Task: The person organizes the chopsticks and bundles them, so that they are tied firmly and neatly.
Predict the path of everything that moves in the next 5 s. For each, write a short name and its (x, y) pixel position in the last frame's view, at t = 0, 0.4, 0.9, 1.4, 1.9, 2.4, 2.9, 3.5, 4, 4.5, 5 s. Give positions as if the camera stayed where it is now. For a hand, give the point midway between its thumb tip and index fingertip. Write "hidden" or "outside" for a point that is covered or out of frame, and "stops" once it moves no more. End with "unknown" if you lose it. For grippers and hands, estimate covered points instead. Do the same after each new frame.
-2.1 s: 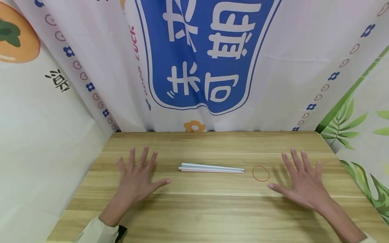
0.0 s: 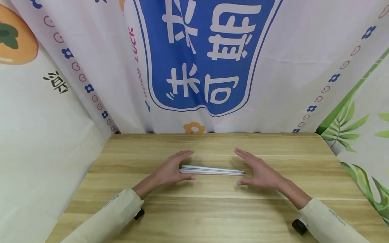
left hand: (189, 164) (191, 165) (191, 165) (191, 166) (191, 170) (191, 170) (192, 169) (191, 170) (191, 171) stops
right hand: (230, 167) (229, 167) (225, 167) (223, 168) (223, 170) stops

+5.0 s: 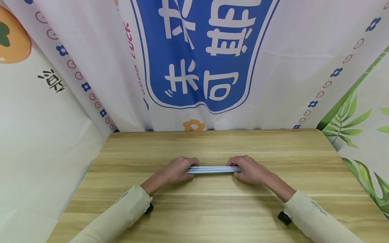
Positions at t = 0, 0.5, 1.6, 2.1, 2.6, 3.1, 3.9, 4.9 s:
bundle of pastel chopsticks: (213, 169) (213, 170) (216, 163) (215, 163) (215, 163) (215, 162) (215, 164) (217, 165)
left hand: (193, 171) (194, 172) (194, 165) (194, 164) (193, 164) (190, 161) (195, 164) (200, 167)

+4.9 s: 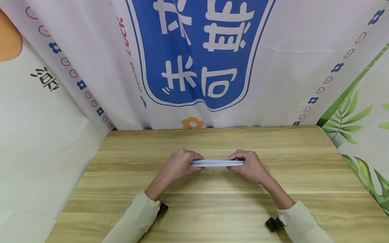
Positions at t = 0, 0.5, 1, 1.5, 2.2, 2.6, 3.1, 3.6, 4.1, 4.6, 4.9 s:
right hand: (221, 165) (222, 165) (225, 165) (235, 164) (236, 157) (233, 159) (231, 160) (234, 159) (232, 162) (232, 162) (236, 161)

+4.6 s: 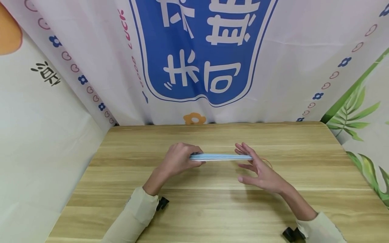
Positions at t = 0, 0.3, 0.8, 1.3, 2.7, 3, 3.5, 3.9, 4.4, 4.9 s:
red rubber band: (264, 166) (264, 166) (264, 166) (264, 166) (263, 167) (263, 168) (263, 168) (263, 166) (253, 159) (250, 158)
right hand: (235, 158) (238, 157) (249, 155) (253, 159) (252, 159) (252, 160) (252, 158) (252, 155) (249, 150) (243, 153)

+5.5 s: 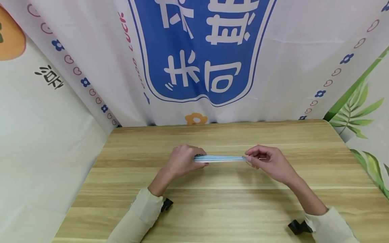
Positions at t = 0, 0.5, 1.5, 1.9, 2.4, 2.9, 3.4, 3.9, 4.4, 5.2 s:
bundle of pastel chopsticks: (221, 159) (220, 156) (219, 149) (219, 151) (218, 149) (217, 146) (218, 148) (219, 150) (220, 154) (224, 159)
red rubber band: (247, 159) (245, 156) (243, 153) (242, 158) (243, 157) (243, 155) (244, 156) (244, 154) (247, 157) (247, 163)
left hand: (202, 161) (200, 158) (199, 154) (199, 156) (198, 155) (198, 153) (198, 153) (199, 154) (198, 156) (201, 160)
right hand: (241, 157) (240, 160) (237, 164) (230, 171) (232, 161) (233, 158) (235, 157) (239, 154) (241, 152) (239, 164)

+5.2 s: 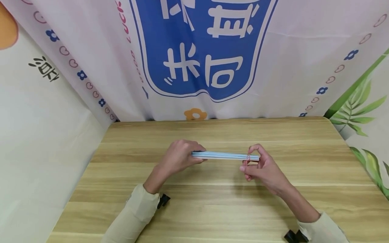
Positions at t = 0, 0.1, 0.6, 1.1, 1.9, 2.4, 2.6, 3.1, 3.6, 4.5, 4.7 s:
bundle of pastel chopsticks: (224, 156) (223, 155) (219, 147) (215, 144) (216, 145) (216, 142) (216, 142) (218, 145) (219, 147) (222, 156) (222, 156)
red rubber band: (247, 161) (247, 161) (244, 153) (239, 154) (239, 154) (241, 152) (242, 151) (243, 150) (244, 152) (248, 160) (249, 160)
left hand: (200, 157) (200, 157) (197, 151) (194, 149) (196, 151) (195, 149) (196, 148) (197, 149) (197, 151) (198, 156) (199, 157)
right hand: (239, 161) (240, 160) (241, 156) (230, 171) (227, 162) (233, 158) (233, 157) (235, 154) (240, 150) (236, 161) (235, 162)

